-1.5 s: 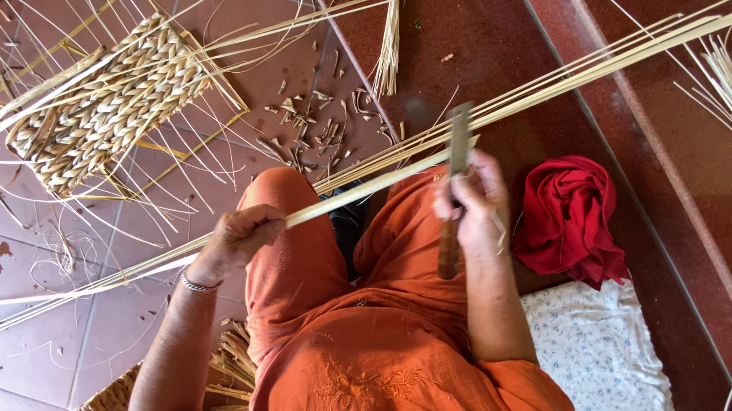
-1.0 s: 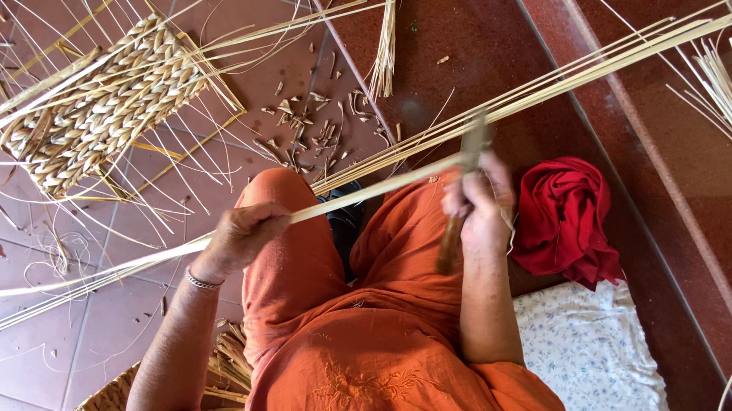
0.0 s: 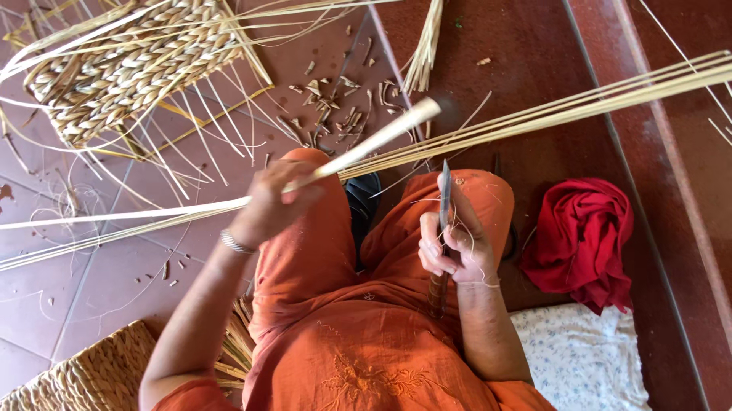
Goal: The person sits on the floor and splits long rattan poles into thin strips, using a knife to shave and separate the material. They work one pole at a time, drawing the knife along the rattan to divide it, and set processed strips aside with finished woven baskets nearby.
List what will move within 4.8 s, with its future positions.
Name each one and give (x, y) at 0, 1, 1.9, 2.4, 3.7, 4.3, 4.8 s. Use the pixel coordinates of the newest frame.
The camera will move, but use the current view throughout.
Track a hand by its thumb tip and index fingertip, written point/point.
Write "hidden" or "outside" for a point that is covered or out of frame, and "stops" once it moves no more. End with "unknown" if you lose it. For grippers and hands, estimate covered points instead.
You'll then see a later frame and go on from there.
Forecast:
wooden-handled knife: (443, 232) (454, 246) (440, 284) (427, 282) (455, 258) (420, 262) (471, 259)
long pale rattan strip: (234, 204) (231, 194) (238, 188) (238, 186) (287, 210) (350, 239) (367, 244)
left hand: (320, 193)/(315, 169) (398, 235)/(403, 217) (392, 274)/(398, 255) (394, 278)/(398, 261) (366, 244)/(367, 220) (392, 261)/(399, 229) (363, 251)/(369, 242)
right hand: (457, 235)/(445, 177) (491, 249)/(436, 256) (461, 292)/(415, 255) (444, 288)/(409, 267) (468, 273)/(430, 226) (436, 275)/(403, 241) (491, 274)/(444, 232)

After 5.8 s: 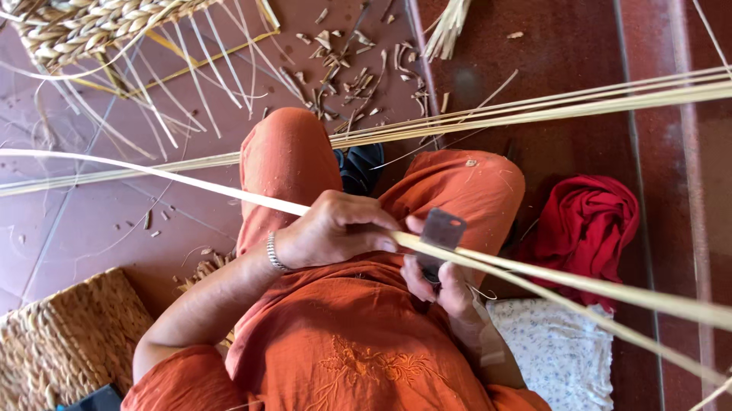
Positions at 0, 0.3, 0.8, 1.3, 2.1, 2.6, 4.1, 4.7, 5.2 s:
wooden-handled knife: (437, 248) (440, 251) (420, 249) (498, 242) (491, 234) (445, 231) (438, 232) (413, 236) (459, 236)
long pale rattan strip: (377, 232) (379, 229) (376, 237) (373, 216) (377, 216) (382, 212) (386, 215) (391, 221) (387, 215)
left hand: (390, 252)/(397, 238) (385, 252)/(390, 219) (394, 251)/(400, 238) (361, 227)/(365, 213) (362, 225)/(368, 214) (380, 230)/(381, 200) (365, 224)/(371, 214) (380, 232)/(388, 221) (358, 219)/(361, 211)
right hand: (453, 268)/(414, 224) (462, 259)/(424, 221) (435, 268)/(403, 226) (516, 259)/(475, 211) (512, 250)/(460, 205) (467, 230)/(419, 200) (462, 230)/(406, 204) (436, 240)/(390, 205) (483, 235)/(433, 204)

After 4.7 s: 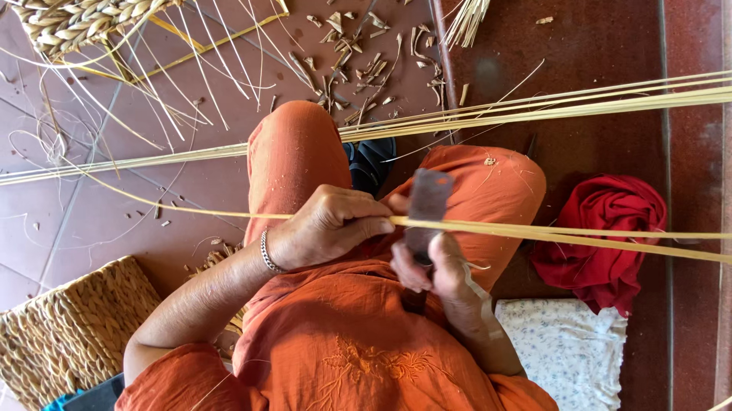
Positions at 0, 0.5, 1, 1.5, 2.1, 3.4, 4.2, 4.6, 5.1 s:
wooden-handled knife: (422, 236) (470, 236) (441, 235) (412, 235) (443, 230) (441, 224) (409, 224) (462, 220) (444, 223)
long pale rattan strip: (400, 220) (397, 213) (407, 219) (406, 226) (408, 213) (415, 205) (441, 213) (453, 201) (455, 208)
left hand: (389, 231)/(397, 219) (366, 218)/(369, 209) (378, 234)/(384, 208) (387, 232)/(387, 223) (366, 212)/(368, 206) (367, 207)/(367, 194) (387, 219)/(390, 204) (352, 202)/(353, 199) (354, 210)/(355, 207)
right hand: (446, 241)/(400, 203) (496, 235)/(445, 202) (464, 236)/(416, 204) (436, 239)/(387, 205) (468, 232)/(420, 200) (464, 222)/(419, 194) (435, 220)/(384, 196) (492, 216)/(441, 183) (468, 216)/(418, 194)

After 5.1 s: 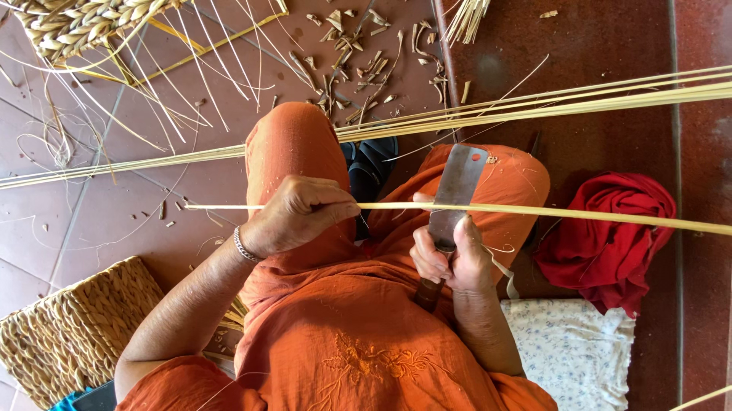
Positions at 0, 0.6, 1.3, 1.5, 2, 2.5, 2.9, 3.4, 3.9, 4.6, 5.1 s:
wooden-handled knife: (446, 223) (421, 231) (421, 247) (419, 247) (425, 236) (414, 237) (404, 231) (404, 231) (385, 188) (344, 165) (356, 218)
long pale rattan strip: (457, 207) (468, 210) (451, 245) (457, 246) (457, 234) (463, 235) (464, 230) (475, 228) (469, 218) (513, 226) (485, 46)
left hand: (355, 210)/(356, 207) (371, 219)/(372, 217) (380, 236)/(377, 232) (382, 238)/(382, 233) (370, 227)/(368, 216) (375, 231)/(371, 225) (370, 229)/(368, 217) (379, 227)/(379, 220) (465, 219)/(473, 192) (606, 296)/(613, 275) (374, 28)/(372, 28)
right hand: (471, 215)/(419, 192) (442, 225)/(387, 205) (448, 251)/(394, 228) (438, 250)/(399, 268) (449, 236)/(397, 212) (438, 240)/(386, 220) (432, 230)/(384, 207) (425, 233)/(375, 214) (401, 179)/(374, 178) (348, 175)/(329, 178) (376, 222)/(336, 208)

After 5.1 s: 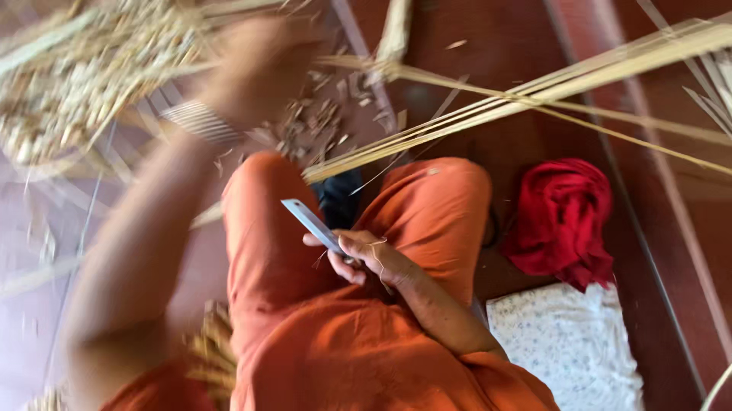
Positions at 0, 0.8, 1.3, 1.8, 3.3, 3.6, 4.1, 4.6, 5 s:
wooden-handled knife: (329, 240) (495, 195) (345, 99) (413, 155) (372, 157) (351, 172) (416, 166) (421, 161) (368, 189)
long pale rattan strip: (400, 71) hidden hidden hidden (297, 105) (298, 140) (326, 148) (332, 142) (315, 167)
thin pale rattan strip: (440, 79) hidden hidden hidden (444, 194) stops
right hand: (346, 238)/(310, 236) (519, 173)/(476, 155) (353, 70)/(330, 103) (428, 126)/(390, 131) (368, 138)/(362, 83) (341, 149)/(333, 121) (411, 141)/(407, 127) (415, 137)/(410, 126) (357, 167)/(353, 146)

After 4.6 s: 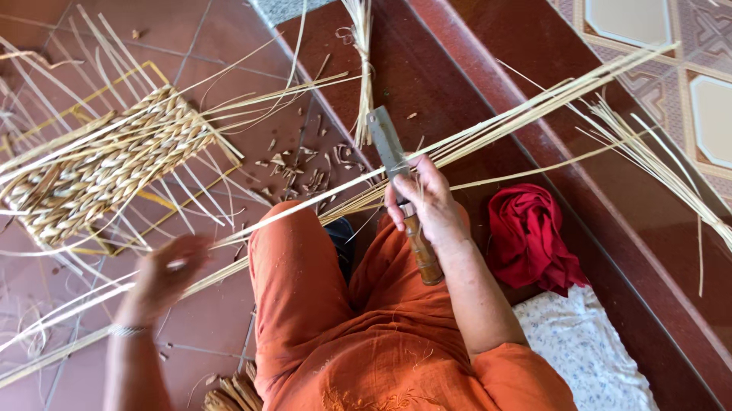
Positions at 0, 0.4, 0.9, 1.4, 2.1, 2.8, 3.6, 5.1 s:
wooden-handled knife: (404, 195) (365, 223) (372, 215) (386, 204) (398, 195) (445, 166) (423, 173) (389, 193)
long pale rattan strip: (332, 192) (321, 211) (321, 210) (315, 210) (318, 207) (309, 197) (260, 215) (244, 227)
left hand: (212, 253)/(214, 240) (313, 220)/(312, 215) (299, 226)/(299, 222) (298, 222)/(297, 218) (297, 220)/(297, 217) (226, 236)/(231, 230) (317, 200)/(317, 197) (321, 187)/(323, 184)
right hand: (397, 177)/(391, 171) (355, 206)/(349, 192) (365, 201)/(361, 189) (380, 191)/(378, 181) (389, 181)/(388, 176) (448, 144)/(446, 142) (415, 157)/(415, 150) (394, 176)/(370, 145)

